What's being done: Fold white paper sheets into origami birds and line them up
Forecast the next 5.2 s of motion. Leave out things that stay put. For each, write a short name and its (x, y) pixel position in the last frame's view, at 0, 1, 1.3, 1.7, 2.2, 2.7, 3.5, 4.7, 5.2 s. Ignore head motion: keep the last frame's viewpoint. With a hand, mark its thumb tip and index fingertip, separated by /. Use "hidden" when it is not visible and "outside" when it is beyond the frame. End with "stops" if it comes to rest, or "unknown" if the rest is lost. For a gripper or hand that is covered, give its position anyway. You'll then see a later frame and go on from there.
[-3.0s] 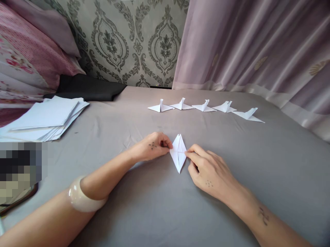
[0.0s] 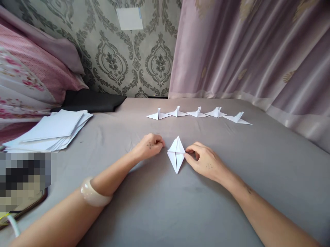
white folded paper origami bird: (176, 154) (185, 138) (185, 142) (186, 149) (183, 145) (182, 146) (179, 139) (184, 149) (183, 149)
left hand: (160, 147)/(166, 150) (179, 139)/(178, 138) (183, 146)/(182, 145) (189, 152)/(182, 151) (187, 145)/(184, 145) (186, 143)/(187, 142) (180, 137)/(180, 135) (187, 149)/(190, 147) (188, 151)/(189, 152)
right hand: (187, 155)/(186, 157) (195, 143)/(194, 141) (193, 143)/(187, 139) (190, 146)/(184, 144) (189, 149)/(184, 144) (186, 150)/(187, 142) (184, 149)/(184, 154) (189, 147)/(185, 149) (195, 145)/(189, 150)

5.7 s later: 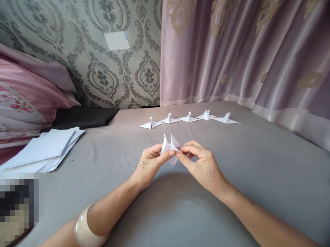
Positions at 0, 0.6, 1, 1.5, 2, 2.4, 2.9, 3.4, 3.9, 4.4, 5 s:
white folded paper origami bird: (170, 149) (173, 151) (174, 149) (175, 154) (172, 156) (171, 151) (171, 152) (175, 157) (175, 160) (175, 161) (176, 167)
left hand: (175, 151)/(177, 152) (176, 153)/(177, 148) (176, 155)/(178, 151) (177, 155)/(178, 159) (177, 155)/(179, 159) (173, 152)/(176, 154) (175, 153)/(177, 155) (180, 159)/(181, 166) (180, 157)/(180, 165) (181, 158)/(178, 168) (182, 161)/(181, 172)
right hand: (177, 154)/(177, 156) (179, 154)/(180, 159) (179, 153)/(179, 154) (182, 152)/(181, 155) (184, 150)/(181, 148) (186, 156)/(184, 152) (182, 158)/(176, 155) (181, 154)/(181, 157) (183, 152)/(182, 155) (182, 153)/(185, 155) (181, 152)/(180, 156)

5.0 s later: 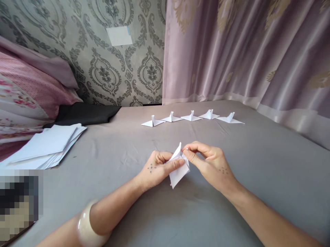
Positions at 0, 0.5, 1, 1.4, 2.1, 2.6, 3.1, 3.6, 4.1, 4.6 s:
white folded paper origami bird: (178, 167) (177, 167) (173, 156) (177, 151) (171, 145) (176, 146) (181, 160) (179, 158) (180, 164) (181, 163)
left hand: (185, 161)/(183, 171) (185, 160)/(184, 170) (178, 150)/(178, 158) (178, 149)/(175, 155) (176, 149)/(176, 148) (176, 148)/(169, 143) (183, 156)/(184, 161) (181, 155)/(185, 153) (183, 158)/(187, 161) (183, 159)/(186, 163)
right hand: (184, 152)/(183, 156) (184, 148)/(184, 148) (174, 157)/(176, 161) (180, 152)/(180, 158) (178, 157)/(176, 145) (180, 149)/(174, 149) (180, 153)/(178, 156) (183, 151)/(184, 156) (183, 153)/(190, 160) (184, 149)/(183, 152)

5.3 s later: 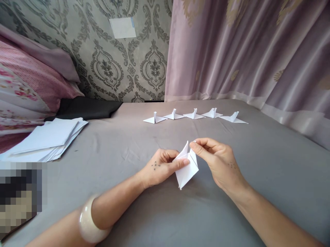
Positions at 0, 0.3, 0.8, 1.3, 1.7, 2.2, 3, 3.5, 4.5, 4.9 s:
white folded paper origami bird: (186, 165) (182, 163) (177, 154) (175, 156) (175, 155) (176, 156) (176, 156) (176, 153) (176, 155) (174, 149)
left hand: (190, 161)/(189, 169) (188, 156)/(187, 165) (175, 149)/(175, 156) (165, 161)/(172, 155) (169, 153)/(171, 157) (167, 151)/(168, 156) (167, 153)/(171, 156) (169, 164)/(173, 162) (169, 150)/(168, 154) (172, 147)/(171, 148)
right hand: (191, 142)/(192, 147) (186, 145)/(184, 150) (182, 149)/(182, 150) (186, 160)/(179, 156) (184, 156)/(181, 158) (184, 152)/(183, 159) (184, 155)/(181, 155) (185, 162)/(177, 156) (191, 162)/(182, 160) (187, 161)/(177, 152)

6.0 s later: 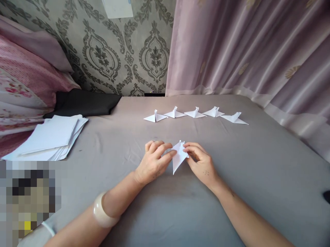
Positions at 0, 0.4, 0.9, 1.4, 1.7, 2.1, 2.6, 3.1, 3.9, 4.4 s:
left hand: (168, 154)/(176, 152) (172, 160)/(174, 161) (168, 164)/(171, 160) (169, 160)/(171, 161) (169, 161)/(170, 161) (170, 162)/(171, 160) (170, 156)/(169, 160) (171, 156)/(168, 160) (173, 164)/(176, 163) (160, 176)/(169, 161)
right hand: (188, 155)/(184, 152) (185, 156)/(179, 156) (185, 166)/(182, 165) (186, 164)/(183, 163) (184, 165)/(182, 165) (184, 165)/(182, 166) (185, 160)/(187, 170) (184, 159)/(185, 166) (185, 163)/(179, 164) (191, 171)/(183, 169)

